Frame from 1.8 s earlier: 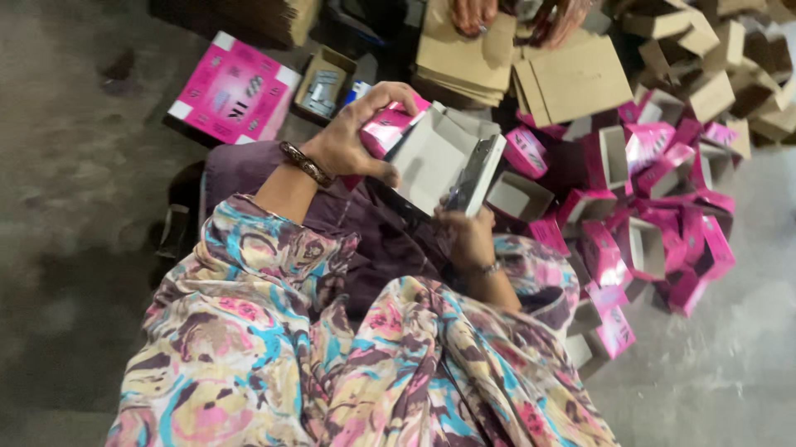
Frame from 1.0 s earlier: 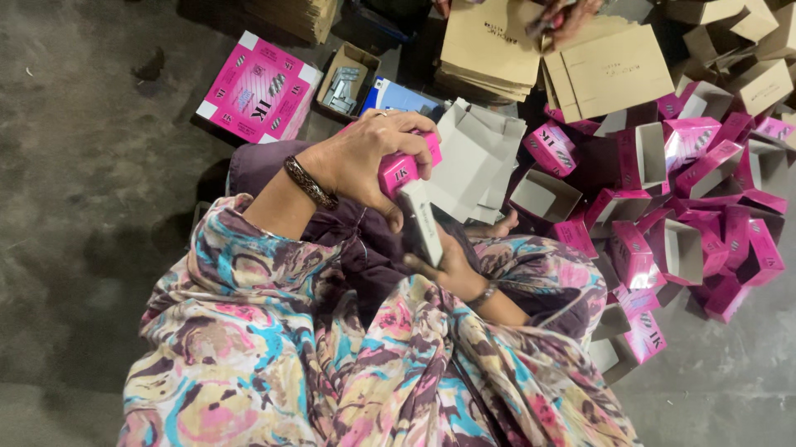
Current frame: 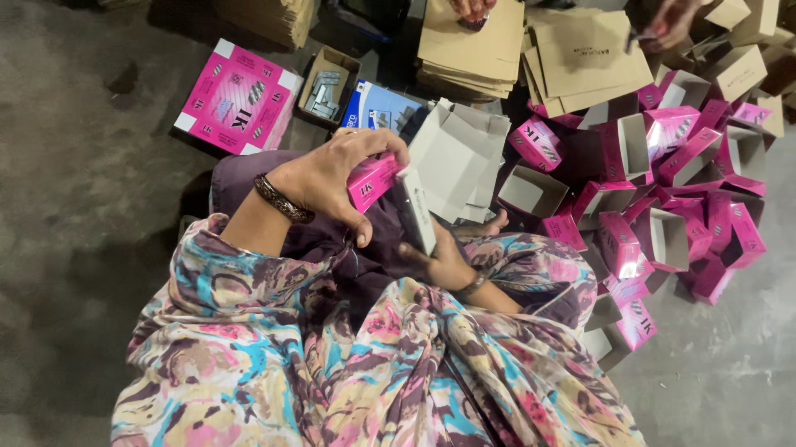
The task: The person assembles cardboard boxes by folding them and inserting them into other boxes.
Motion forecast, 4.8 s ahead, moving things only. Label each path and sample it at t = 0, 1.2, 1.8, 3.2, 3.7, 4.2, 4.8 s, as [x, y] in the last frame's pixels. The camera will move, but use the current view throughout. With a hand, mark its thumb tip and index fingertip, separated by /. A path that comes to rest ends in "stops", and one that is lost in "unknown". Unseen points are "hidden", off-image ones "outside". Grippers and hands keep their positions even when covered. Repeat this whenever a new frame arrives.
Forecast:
white and metal stapler: [414, 211] [508, 151] [456, 148] [491, 177] [461, 185] [450, 171] [467, 179]
pink IK cardboard box: [374, 180] [418, 194] [406, 238] [413, 212] [393, 228] [403, 229] [410, 238]
left hand: [371, 247]/[396, 163] [389, 195]/[369, 124] [420, 214]/[428, 208] [377, 150]/[407, 164] [390, 159]/[403, 163] [401, 175]/[406, 173] [386, 228]/[425, 192]
right hand: [400, 246]/[406, 215] [467, 195]/[467, 173] [442, 195]/[439, 176] [439, 214]/[455, 168] [420, 223]/[429, 189] [409, 217]/[432, 181] [439, 211]/[449, 186]

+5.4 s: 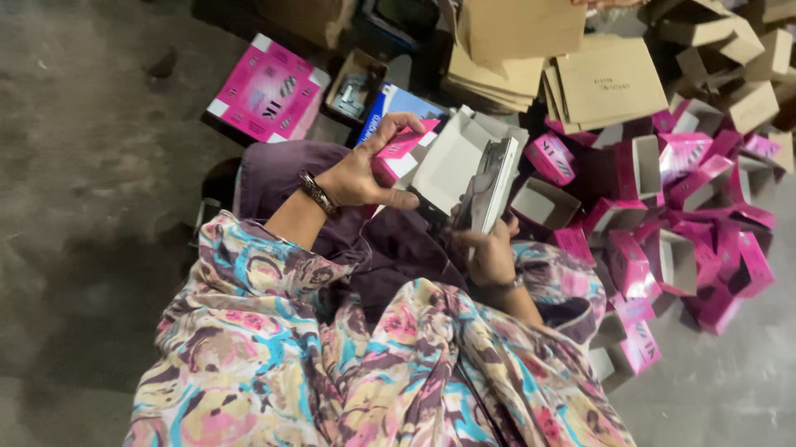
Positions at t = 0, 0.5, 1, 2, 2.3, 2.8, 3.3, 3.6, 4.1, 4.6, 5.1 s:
white and metal stapler: [489, 186] [426, 230] [407, 238] [426, 230] [429, 217] [492, 171] [497, 158] [498, 164] [515, 166] [524, 163] [538, 179]
pink IK cardboard box: [400, 151] [398, 165] [399, 186] [388, 199] [374, 167] [629, 215] stops
pink IK cardboard box: [455, 159] [455, 159] [455, 159] [455, 159] [455, 159] [455, 159] [488, 161] [487, 160] [486, 156] [498, 162] [479, 142]
left hand: [413, 206]/[418, 137] [402, 226]/[409, 163] [392, 238]/[410, 179] [389, 258]/[413, 183] [382, 216]/[405, 132] [498, 187]/[495, 103] [428, 193]/[409, 140] [432, 200]/[427, 153] [435, 220]/[445, 176] [456, 187]/[440, 153] [429, 152]/[429, 142]
right hand: [465, 226]/[462, 212] [421, 268]/[419, 238] [397, 274]/[401, 239] [414, 255]/[423, 221] [418, 256]/[415, 237] [451, 200]/[465, 189] [467, 194]/[481, 180] [468, 199]/[481, 186] [472, 196]/[489, 182] [481, 185]/[490, 176] [522, 172]/[513, 178]

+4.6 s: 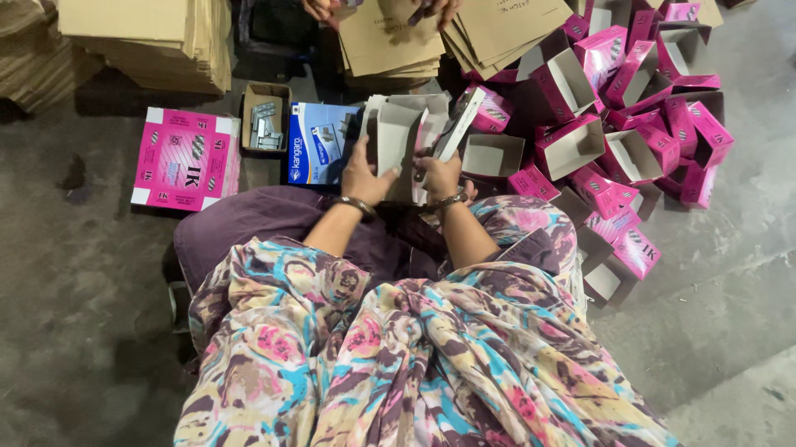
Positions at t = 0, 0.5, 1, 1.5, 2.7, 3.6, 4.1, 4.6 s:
white and metal stapler: [456, 124] [472, 136] [453, 128] [446, 138] [434, 135] [421, 134] [406, 157] [400, 158]
pink IK cardboard box: [400, 147] [376, 128] [396, 180] [410, 203] [372, 208] [349, 184] [357, 187] [367, 215]
left hand: [395, 170]/[369, 141] [358, 144]/[356, 133] [386, 170]/[371, 127] [391, 180]/[398, 174] [349, 148]/[354, 136] [280, 128]/[323, 121] [308, 146]/[341, 137] [388, 218]/[374, 177]
right hand: [421, 159]/[428, 147] [455, 135]/[450, 143] [427, 176]/[427, 165] [432, 180]/[425, 176] [397, 196]/[405, 152] [399, 180]/[411, 164] [389, 202]/[394, 180] [376, 197]/[396, 165]

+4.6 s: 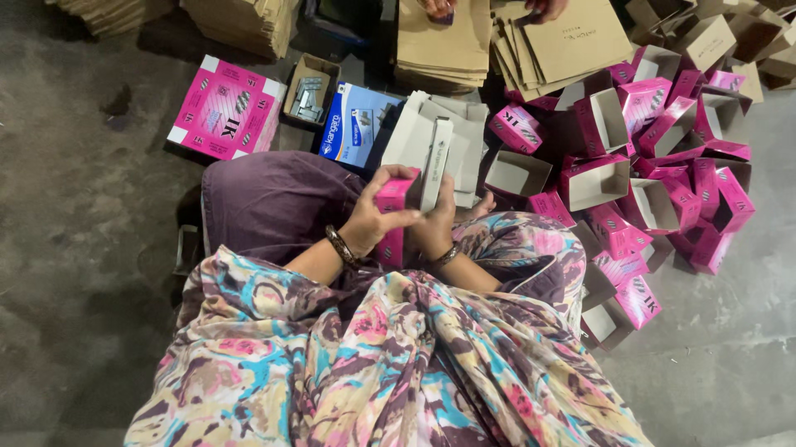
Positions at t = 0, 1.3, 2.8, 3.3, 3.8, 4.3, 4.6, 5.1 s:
white and metal stapler: [435, 165] [408, 231] [427, 203] [503, 140] [455, 151] [457, 169] [456, 165] [451, 149]
pink IK cardboard box: [396, 214] [379, 177] [366, 170] [423, 179] [403, 236] [405, 207] [411, 221] [377, 183]
left hand: [418, 218]/[410, 178] [369, 239]/[375, 178] [371, 219]/[386, 128] [405, 216]/[407, 141] [415, 204]/[420, 201] [394, 162]/[394, 155] [400, 173]/[401, 166] [382, 186]/[394, 137]
right hand: [405, 198]/[430, 170] [413, 267]/[401, 234] [418, 241]/[415, 224] [484, 180]/[466, 173] [442, 201]/[437, 187] [426, 199]/[439, 172] [437, 198]/[451, 171] [431, 190]/[432, 185]

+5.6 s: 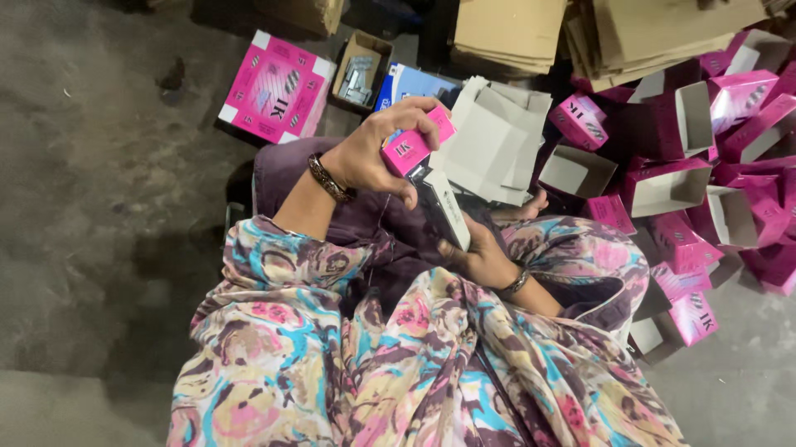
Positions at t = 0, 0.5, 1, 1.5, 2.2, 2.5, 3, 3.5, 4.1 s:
white and metal stapler: [442, 209] [423, 218] [455, 195] [456, 174] [490, 130] [486, 132] [570, 138] [512, 133] hidden
pink IK cardboard box: [418, 139] [414, 162] [407, 165] [426, 82] [666, 203] stops
pink IK cardboard box: [490, 140] [490, 140] [490, 140] [490, 140] [465, 137] [472, 131] [474, 138] [462, 172] hidden
left hand: [418, 211]/[429, 145] [406, 226]/[427, 165] [407, 223]/[419, 162] [459, 140]/[451, 54] [446, 172]/[422, 118] [449, 157]/[446, 118] [437, 142]/[441, 137] [442, 151]/[442, 126] [530, 232]/[537, 232]
right hand: [439, 244]/[437, 214] [421, 257]/[420, 217] [446, 235]/[448, 198] [438, 212]/[440, 202] [477, 167]/[492, 156] [476, 171]/[494, 155] [519, 152]/[521, 156] [480, 172]/[489, 155] [500, 204]/[500, 197]

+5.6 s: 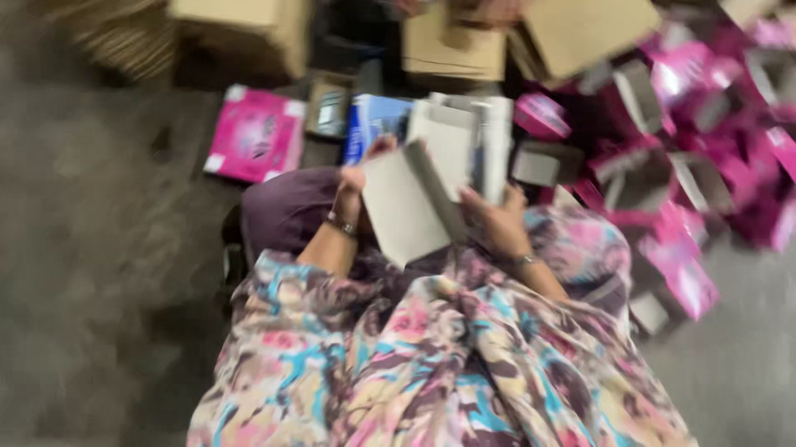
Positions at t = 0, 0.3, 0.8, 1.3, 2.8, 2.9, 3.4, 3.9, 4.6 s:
white and metal stapler: [490, 151] [478, 201] [428, 239] [421, 245] [426, 217] [429, 216] [514, 150] [463, 185] [481, 191]
pink IK cardboard box: [410, 202] [358, 136] [391, 180] [388, 184] [383, 195] [376, 187] [442, 189] [428, 259] [426, 235]
left hand: [347, 185]/[391, 147] [350, 167]/[354, 108] [396, 246]/[394, 186] [392, 255]/[391, 189] [392, 255]/[402, 170] [388, 242]/[391, 151] [425, 226]/[409, 150] [430, 249]/[443, 230] [408, 182]/[435, 197]
right hand: [463, 203]/[465, 192] [457, 245]/[453, 224] [432, 278]/[420, 248] [428, 283]/[417, 239] [422, 254]/[423, 233] [430, 253]/[426, 236] [490, 190]/[480, 181] [456, 236]/[451, 217] [452, 229]/[455, 200]

